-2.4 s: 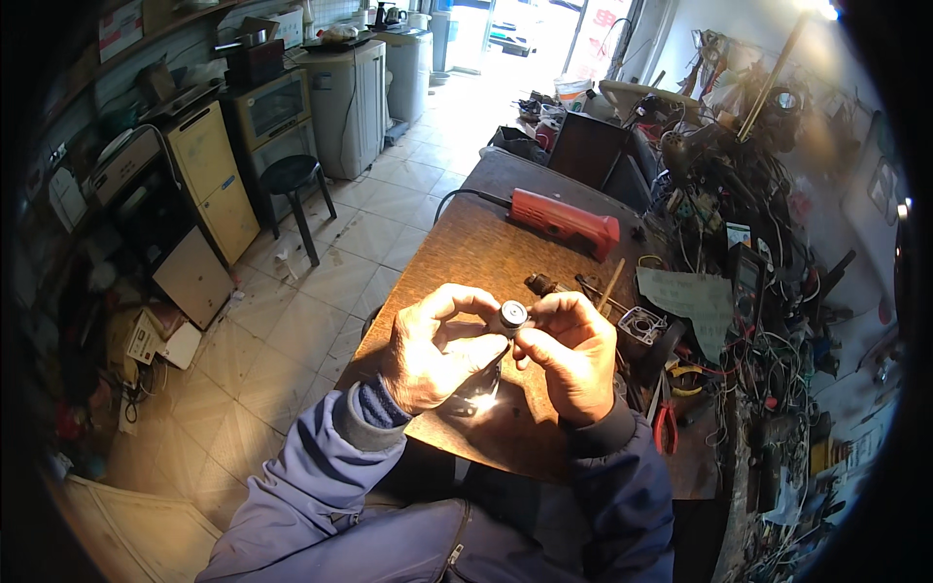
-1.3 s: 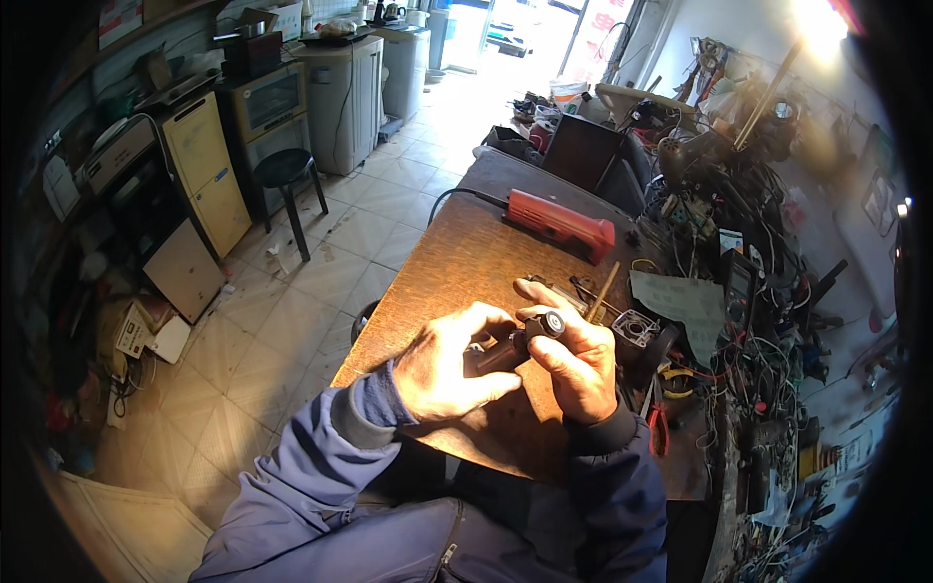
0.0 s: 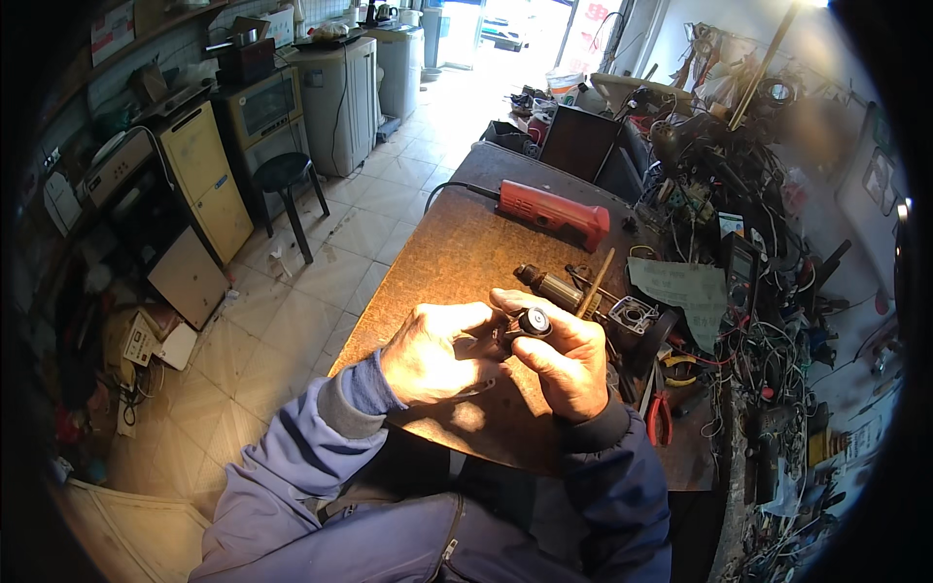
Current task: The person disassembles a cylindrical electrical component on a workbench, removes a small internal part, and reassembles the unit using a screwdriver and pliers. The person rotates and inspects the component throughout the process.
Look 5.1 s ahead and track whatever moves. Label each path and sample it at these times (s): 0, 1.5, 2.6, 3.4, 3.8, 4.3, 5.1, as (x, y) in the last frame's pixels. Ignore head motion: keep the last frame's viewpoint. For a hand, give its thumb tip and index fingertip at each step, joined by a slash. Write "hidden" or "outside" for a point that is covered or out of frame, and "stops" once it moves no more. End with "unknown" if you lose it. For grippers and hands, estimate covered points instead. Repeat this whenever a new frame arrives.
motor armature with bearing and metal gear head: (499, 341) (511, 363) (522, 363) (529, 365) (527, 372) stops
left hand: (498, 365)/(505, 335) (497, 382)/(520, 344) (506, 400)/(526, 350) (509, 411)/(531, 366) (510, 401)/(531, 362) (510, 401)/(524, 358) (505, 400)/(521, 355)
right hand: (513, 347)/(506, 299) (505, 382)/(498, 367) (498, 342)/(506, 357) (505, 350)/(500, 357) (502, 354)/(497, 365) stops

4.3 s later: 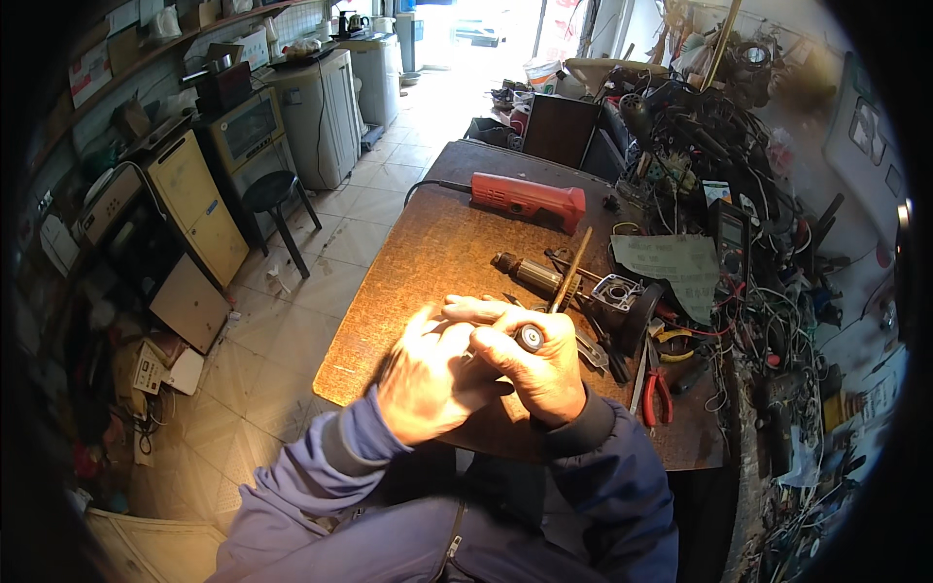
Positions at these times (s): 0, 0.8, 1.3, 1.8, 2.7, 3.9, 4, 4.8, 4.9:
motor armature with bearing and metal gear head: (504, 356) (506, 359) (509, 359) (511, 363) stops
left hand: (494, 389)/(501, 344) (489, 389)/(499, 342) (489, 383)/(499, 343) (490, 393)/(496, 356) (496, 391)/(498, 352) (494, 401)/(502, 353) (491, 409)/(513, 368) (502, 389)/(497, 347) (499, 398)/(501, 357)
right hand: (476, 345)/(473, 354) (472, 346)/(472, 351) (477, 351)/(473, 352) (479, 355)/(476, 360) (479, 360)/(478, 364) stops

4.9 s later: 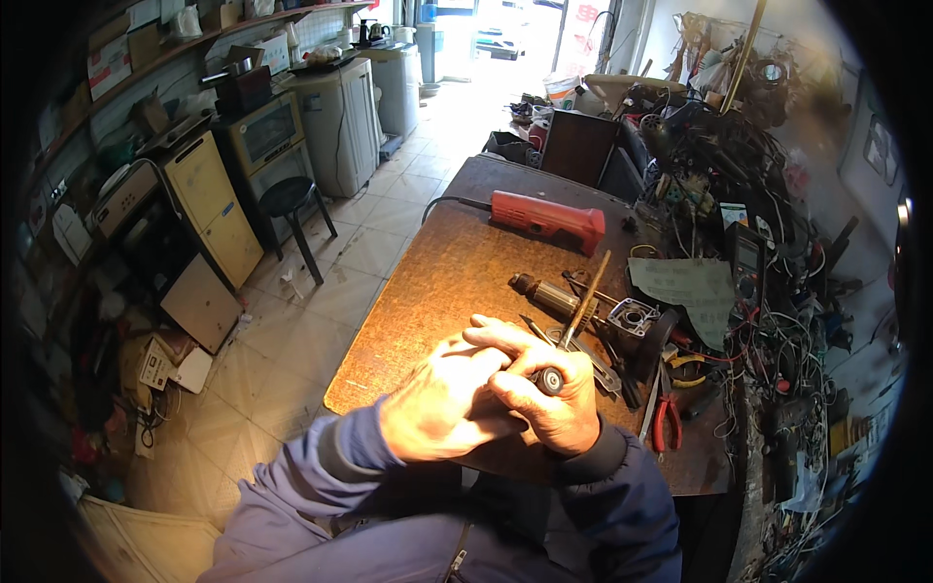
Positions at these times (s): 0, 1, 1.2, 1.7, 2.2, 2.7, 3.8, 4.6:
motor armature with bearing and metal gear head: (525, 394) (522, 394) (522, 390) (523, 392) (521, 399) (513, 400) (484, 330) (501, 350)
left hand: (511, 421)/(515, 380) (504, 426)/(523, 386) (502, 412)/(507, 373) (500, 410)/(506, 372) (511, 406)/(507, 376) (489, 393)/(498, 364) (507, 342)/(496, 311) (510, 376)/(514, 335)
right hand: (490, 390)/(488, 388) (491, 389)/(486, 383) (486, 390)/(484, 383) (489, 387)/(485, 383) (483, 398)/(481, 392) (475, 399)/(474, 389) (543, 315)/(549, 311) (545, 360)/(539, 330)

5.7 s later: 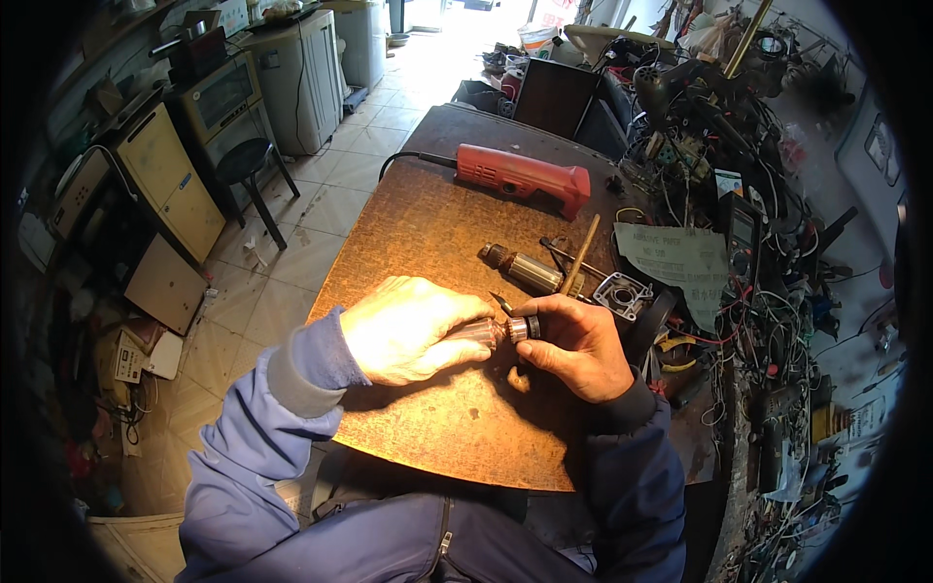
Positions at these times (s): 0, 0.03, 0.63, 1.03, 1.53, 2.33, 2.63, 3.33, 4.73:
left hand: (487, 358)/(486, 316) (487, 359)/(486, 316) (481, 371)/(486, 319) (477, 374)/(483, 319) (478, 371)/(478, 323) (473, 366)/(477, 320) (473, 371)/(477, 334) stops
right hand: (521, 345)/(513, 313) (521, 346)/(514, 313) (521, 348)/(515, 316) (522, 351)/(515, 319) (519, 353)/(513, 323) (518, 360)/(510, 329) (521, 357)/(514, 324) (519, 361)/(511, 330) (517, 326)/(515, 329)

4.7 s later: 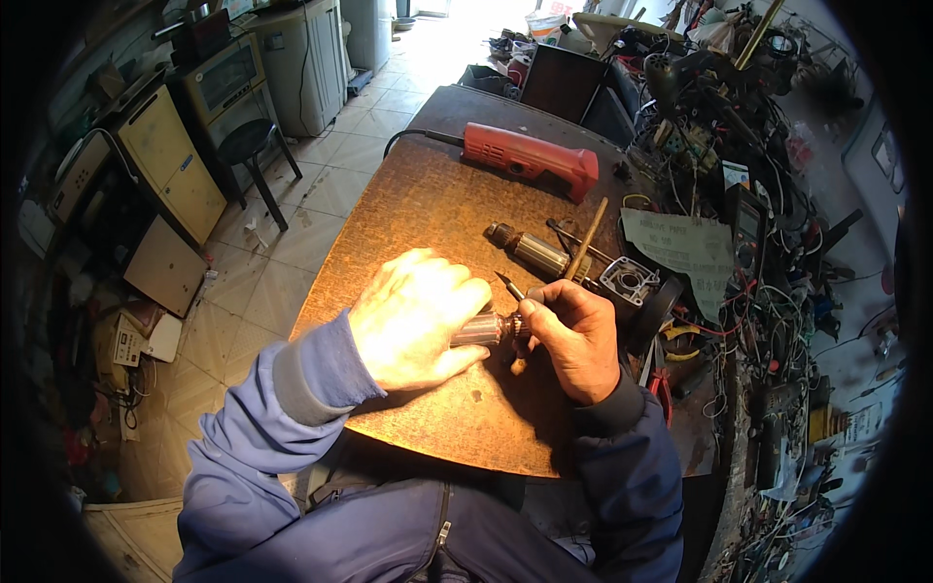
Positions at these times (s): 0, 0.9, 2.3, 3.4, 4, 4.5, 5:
motor armature with bearing and metal gear head: (472, 331) (469, 326) (472, 319) (466, 319) (435, 283) (440, 298) (455, 298)
small thin metal blade: hidden hidden hidden hidden (519, 351) (534, 328) (547, 312)
left hand: (476, 351)/(477, 308) (472, 345)/(469, 307) (475, 332)/(475, 309) (478, 331)/(477, 306) (453, 270)/(456, 263) (461, 296)/(457, 273) (467, 294)/(473, 263)
right hand: (523, 307)/(520, 310) (522, 335)/(517, 300) (517, 328)/(506, 296) (511, 325)/(509, 296) (536, 345)/(541, 325) (545, 312)/(557, 309) (559, 292)/(559, 279)

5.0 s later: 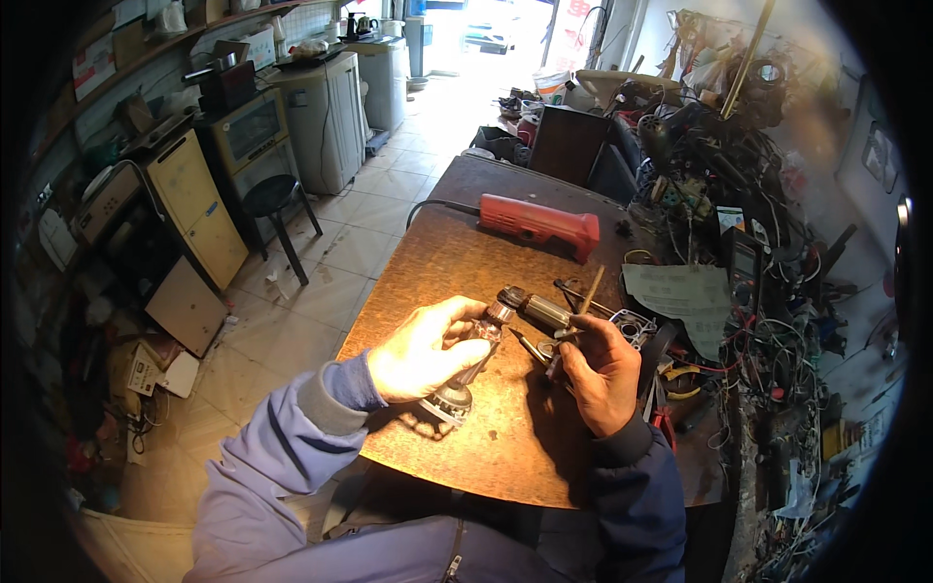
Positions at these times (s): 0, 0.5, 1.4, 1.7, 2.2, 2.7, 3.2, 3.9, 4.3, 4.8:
motor armature with bearing and metal gear head: (474, 350) (483, 357) (489, 362) (491, 375) (492, 381) (494, 380) (496, 383) stops
small thin metal blade: (555, 360) (555, 355) (542, 336) (545, 346) (540, 345) (545, 344) (542, 349) stops
left hand: (484, 345)/(490, 319) (495, 336)/(507, 324) (504, 345)/(519, 334) (513, 360)/(526, 349) (514, 380)/(521, 359) (516, 398)/(516, 359) (514, 402)/(518, 358) (513, 400)/(519, 358) (512, 407)/(517, 358) (510, 412)/(518, 365)
right hand: (565, 342)/(565, 331) (567, 320)/(557, 293) (537, 338)/(547, 312) (543, 343)/(545, 331) (540, 356)/(542, 350) (542, 355)/(548, 351) (539, 370)/(542, 365) (540, 368)/(543, 361) (541, 370)/(545, 365) (541, 375)/(547, 370)

